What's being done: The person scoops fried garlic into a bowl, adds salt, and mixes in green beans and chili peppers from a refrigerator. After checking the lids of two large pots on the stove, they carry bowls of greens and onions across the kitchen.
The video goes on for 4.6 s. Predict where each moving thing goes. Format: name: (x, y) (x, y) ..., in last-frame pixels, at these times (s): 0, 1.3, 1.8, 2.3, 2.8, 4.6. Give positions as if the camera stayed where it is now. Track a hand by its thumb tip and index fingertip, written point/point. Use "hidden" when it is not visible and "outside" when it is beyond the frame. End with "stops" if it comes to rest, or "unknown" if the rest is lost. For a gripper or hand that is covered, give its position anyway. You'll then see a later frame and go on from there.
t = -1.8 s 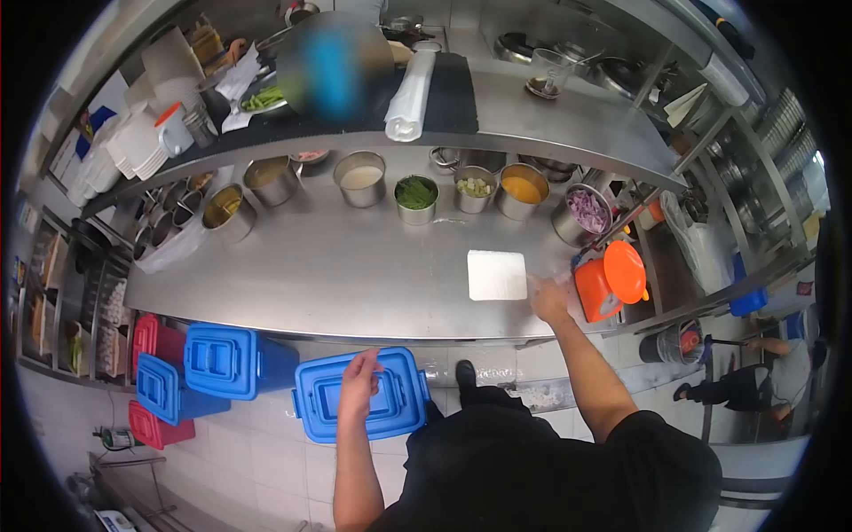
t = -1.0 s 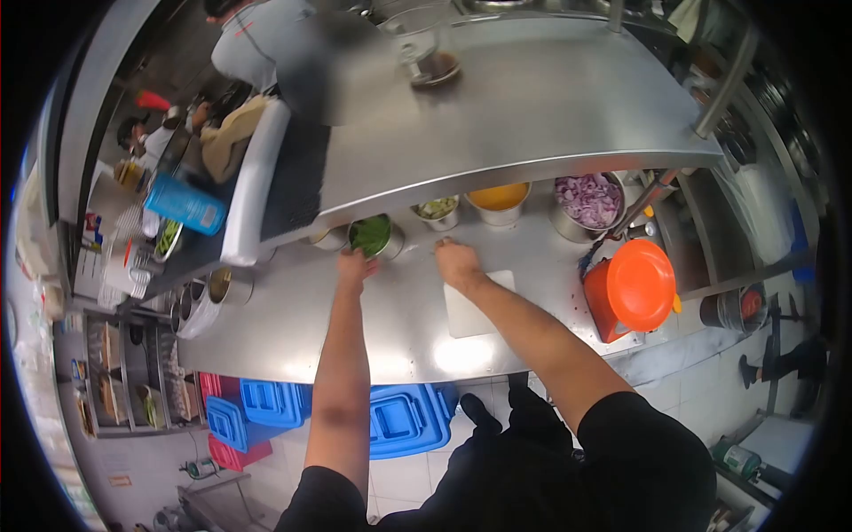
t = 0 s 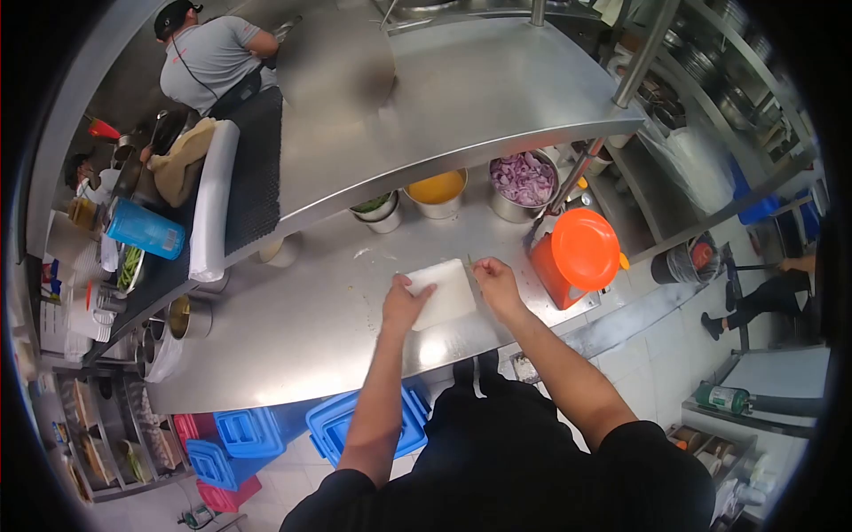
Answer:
white paper towel: (441, 293) (488, 310) (613, 388) (691, 403) (674, 391) hidden
left hand: (431, 288)/(407, 283) (493, 333)/(486, 304) (632, 397)/(630, 382) (706, 414)/(708, 398) (677, 409)/(690, 388) (679, 379)/(674, 359)
right hand: (475, 267)/(473, 269) (498, 312)/(491, 314) (636, 389)/(632, 382) (720, 424)/(717, 396) (687, 396)/(685, 379) (638, 423)/(636, 425)

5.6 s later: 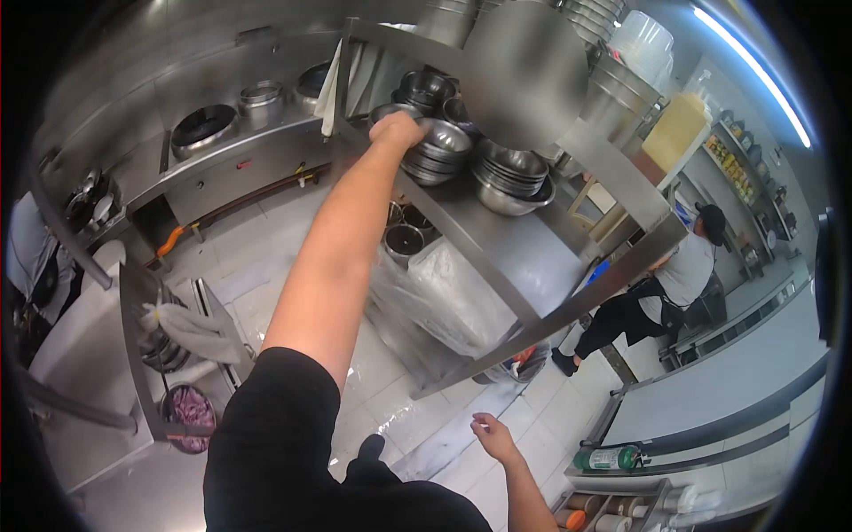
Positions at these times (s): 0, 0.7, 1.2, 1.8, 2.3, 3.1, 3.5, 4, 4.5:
small steel mixing bowl: (447, 140) (390, 128) (254, 230) (318, 218) (327, 204) stops
metal spoon for fried garlic: hidden hidden (367, 171) (370, 193) (368, 180) (361, 184) (357, 177) (366, 193) (338, 189)
left hand: (427, 124)/(401, 124) (358, 141)/(346, 140) (246, 247)/(245, 243) (307, 223)/(305, 222) (316, 207)/(309, 205) (322, 200)/(316, 202) (321, 203)/(317, 203) stops
right hand: (475, 427)/(478, 419) (470, 386)/(471, 379) (390, 268)/(390, 267) (377, 187)/(381, 186) (378, 181)/(379, 180) (370, 183)/(371, 185) (369, 178)/(370, 178) (372, 193)/(372, 194) (352, 186)/(351, 185)

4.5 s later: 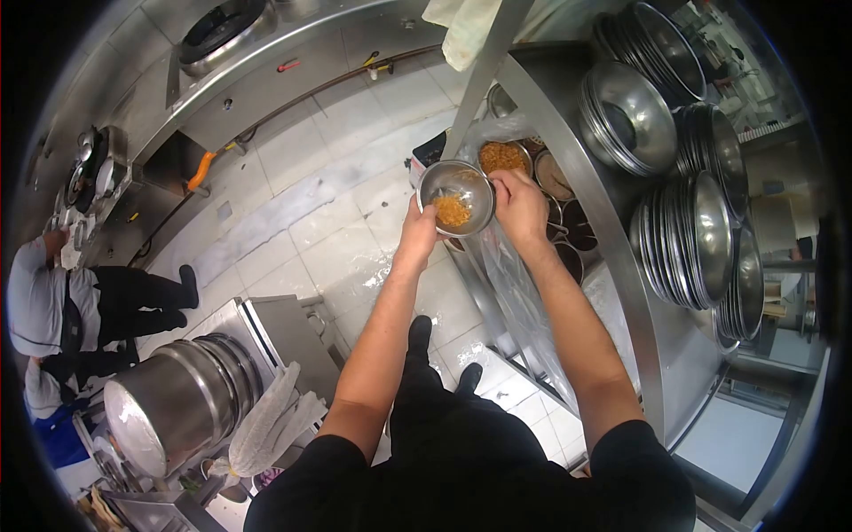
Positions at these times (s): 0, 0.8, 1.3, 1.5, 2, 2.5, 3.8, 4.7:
small steel mixing bowl: (455, 198) (452, 201) (459, 204) (459, 207) (456, 210) (464, 208) (507, 207) (476, 319)
metal spoon for fried garlic: (473, 180) (516, 166) (511, 159) (505, 169) (514, 179) (514, 179) hidden hidden
metal spoon for seasoning powder: hidden hidden hidden hidden hidden (561, 185) (549, 200) (571, 208)
left hand: (434, 207)/(428, 189) (430, 210)/(427, 193) (439, 213)/(434, 197) (439, 216)/(434, 200) (434, 221)/(431, 204) (442, 217)/(439, 199) (486, 205)/(480, 194) (446, 341)/(443, 315)
right hand: (500, 182)/(497, 176) (534, 166)/(533, 164) (529, 169)/(528, 163) (516, 176)/(517, 169) (568, 184)/(574, 180) (570, 181)/(574, 177) (571, 220)/(571, 224) (576, 218)/(583, 203)

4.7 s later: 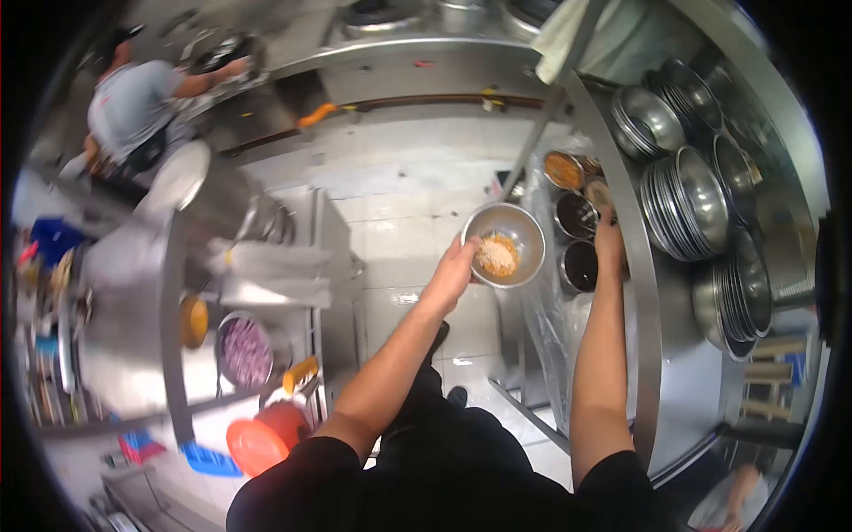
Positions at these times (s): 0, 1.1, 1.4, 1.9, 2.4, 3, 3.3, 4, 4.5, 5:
small steel mixing bowl: (503, 245) (279, 526) outside (210, 489) (181, 462) (160, 406) stops
steel bowl of chopped garlic: hidden hidden hidden hidden hidden (39, 312) (30, 322) (149, 441) (188, 429) (188, 429)
steel bowl of green beans: hidden (53, 345) (53, 345) (53, 345) (53, 345) (53, 345) (53, 345) (56, 384) (124, 436) (144, 451)
left hand: (474, 237)/(478, 231) outside outside (199, 511)/(199, 499) (173, 480)/(175, 471) (145, 418)/(146, 414) (74, 393)/(74, 386) (55, 391)/(59, 386) (118, 439)/(123, 438) (138, 450)/(145, 449)
right hand: (605, 207)/(615, 205) (308, 514)/(295, 509) (279, 531)/(269, 521) (174, 497)/(167, 487) (36, 354)/(33, 342) (44, 307)/(43, 293) (37, 320)/(35, 309) (166, 464)/(161, 457) (200, 448)/(196, 433) (205, 428)/(208, 425)

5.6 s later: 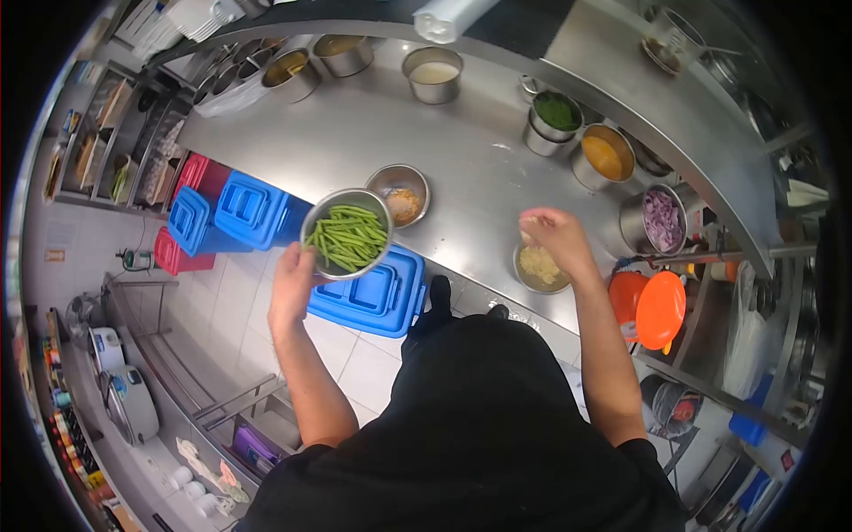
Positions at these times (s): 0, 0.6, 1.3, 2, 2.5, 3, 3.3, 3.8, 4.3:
steel bowl of green beans: (346, 234) (301, 244) (357, 241) (310, 235) (387, 223) (554, 264) (546, 260) (549, 262) (552, 266)
left hand: (312, 246)/(322, 247) (275, 262)/(288, 263) (321, 251)/(331, 254) (280, 253)/(290, 255) (352, 230)/(361, 232) (535, 254)/(516, 255) (491, 216)/(476, 215) outside outside
right hand: (524, 223)/(521, 218) (399, 189)/(389, 179) (540, 249)/(543, 246) (439, 183)/(440, 175) (481, 173)/(479, 164) (607, 263)/(605, 264) (580, 275)/(582, 273) (570, 274)/(571, 276) (570, 277)/(570, 281)

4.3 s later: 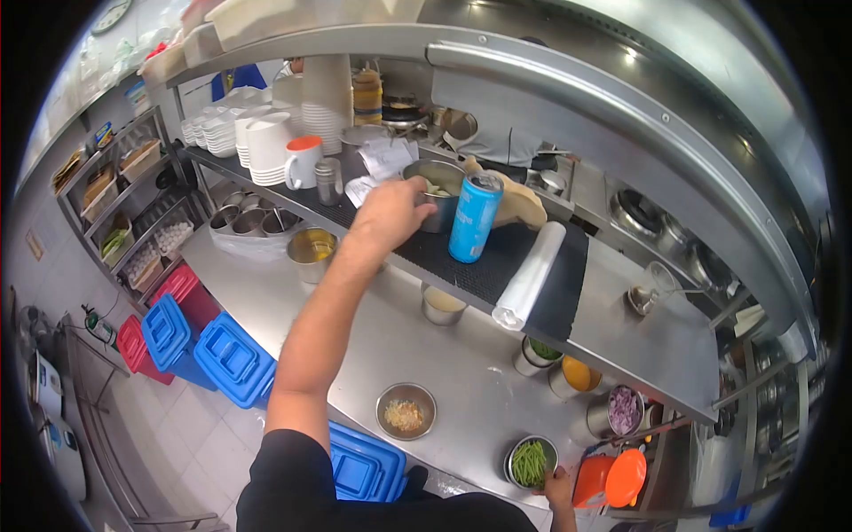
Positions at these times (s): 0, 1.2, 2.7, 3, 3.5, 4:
small steel mixing bowl: (406, 411) (406, 411) outside outside hidden hidden
steel bowl of green beans: (531, 463) (531, 451) outside outside hidden hidden
left hand: (430, 207)/(419, 192) (478, 459)/(484, 442) outside outside unknown
right hand: (547, 470)/(546, 472) (553, 461)/(551, 464) outside outside unknown

